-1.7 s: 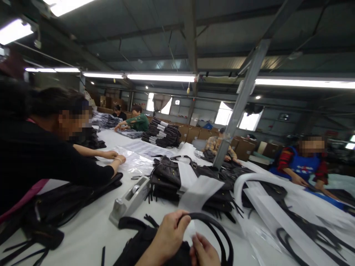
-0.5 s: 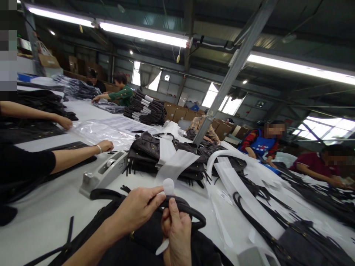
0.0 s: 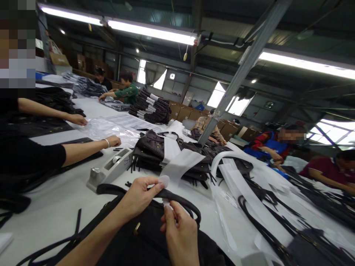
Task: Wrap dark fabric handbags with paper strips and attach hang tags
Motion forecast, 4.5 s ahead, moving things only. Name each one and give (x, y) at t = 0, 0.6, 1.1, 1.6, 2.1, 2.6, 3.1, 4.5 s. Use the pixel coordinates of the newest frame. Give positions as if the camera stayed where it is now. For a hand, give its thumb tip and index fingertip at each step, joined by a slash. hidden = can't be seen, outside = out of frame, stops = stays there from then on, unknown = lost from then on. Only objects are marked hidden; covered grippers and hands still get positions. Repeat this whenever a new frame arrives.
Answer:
black fabric handbag: (145, 240) (157, 238) (157, 238) (157, 238) (157, 238) (157, 238) (157, 238) (168, 251)
small white fastening strip: (165, 195) (172, 198) (176, 202) (178, 203) (182, 205) (172, 211) (189, 218) (186, 174)
left hand: (166, 184)/(165, 193) (169, 192)/(171, 195) (176, 194)/(178, 199) (175, 203)/(178, 206) (178, 207)/(183, 203) (170, 202)/(179, 205) (183, 231)/(184, 238) (187, 181)/(186, 181)
right hand: (166, 203)/(162, 209) (174, 212)/(174, 198) (180, 201)/(175, 203) (176, 201)/(176, 214) (179, 203)/(174, 202) (186, 203)/(183, 202) (202, 203)/(198, 210) (189, 170)/(188, 179)

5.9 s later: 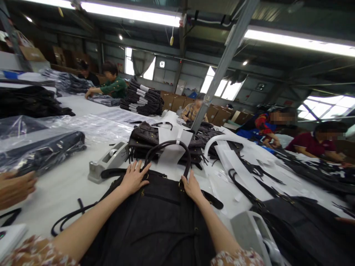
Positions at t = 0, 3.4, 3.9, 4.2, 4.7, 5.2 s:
black fabric handbag: (155, 222) (159, 243) (162, 233) (163, 230) (164, 229) (166, 229)
left hand: (147, 181)/(149, 165) (201, 221)/(198, 227) (207, 229)/(201, 221) (197, 231)/(194, 227) (213, 242)/(210, 230) (193, 195)/(190, 192)
right hand: (183, 177)/(188, 173) (240, 262)/(223, 257) (225, 233)/(218, 243) (244, 264)/(244, 261) (203, 223)/(199, 207) (204, 226)/(206, 207)

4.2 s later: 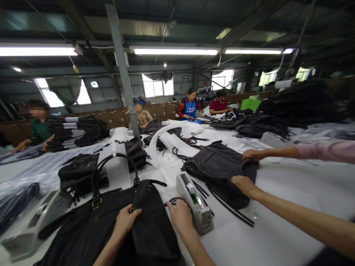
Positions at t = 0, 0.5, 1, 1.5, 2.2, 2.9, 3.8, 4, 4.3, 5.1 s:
black fabric handbag: (105, 229) (110, 227) (115, 227) (112, 226) (106, 238) (96, 249) (97, 238) (72, 255) (72, 255) (68, 247)
left hand: (141, 209)/(140, 208) (151, 207)/(151, 201) (133, 186)/(134, 185) (142, 189)/(142, 186) (150, 190)/(149, 183) (157, 193)/(153, 185) (147, 188)/(145, 181) (90, 206)/(98, 206) outside (29, 255)/outside
right hand: (172, 205)/(176, 203) (151, 200)/(146, 192) (153, 201)/(151, 188) (152, 197)/(150, 184) (163, 203)/(154, 208) (159, 263)/(168, 257) unknown

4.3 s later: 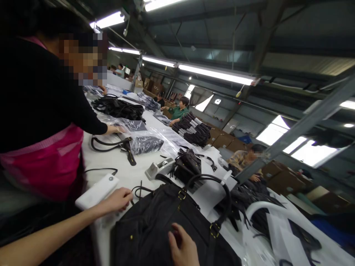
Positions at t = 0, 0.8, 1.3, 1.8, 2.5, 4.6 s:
black fabric handbag: (164, 229) (167, 220) (168, 223) (167, 226) (164, 224) (168, 227)
left hand: (135, 194)/(132, 202) (158, 196)/(150, 206) (149, 199)/(149, 196) (171, 189)/(169, 191) (169, 193)/(166, 194) (152, 206)/(153, 212)
right hand: (168, 223)/(166, 218) (177, 198)/(175, 198) unknown

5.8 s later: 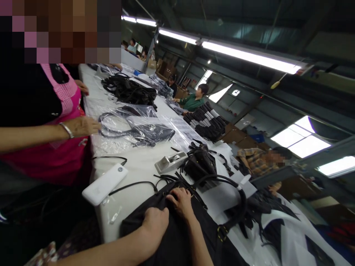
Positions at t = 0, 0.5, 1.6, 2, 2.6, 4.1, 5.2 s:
black fabric handbag: (177, 235) (171, 234) (183, 234) (183, 231) (182, 233) (181, 253) (181, 239)
left hand: (161, 220)/(164, 216) (149, 208)/(141, 220) (159, 221)/(171, 207) (173, 190)/(176, 194) unknown

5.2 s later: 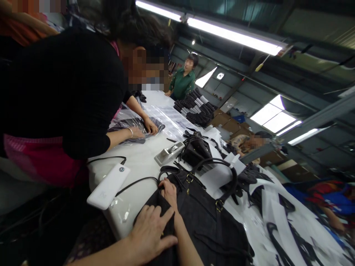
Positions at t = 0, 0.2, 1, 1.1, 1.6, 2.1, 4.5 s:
black fabric handbag: (191, 222) (194, 226) (193, 236) (191, 237) (187, 265) (189, 265) (196, 256)
left hand: (174, 240)/(172, 212) (182, 222)/(174, 214) (140, 226)/(148, 218) (138, 227)/(147, 220) (140, 230)/(146, 220) (141, 229)/(147, 220) (192, 240)/(198, 224)
right hand: (165, 193)/(158, 186) (165, 193)/(159, 186) (163, 194)/(159, 188) (162, 193)/(159, 188) outside/(220, 261) outside unknown

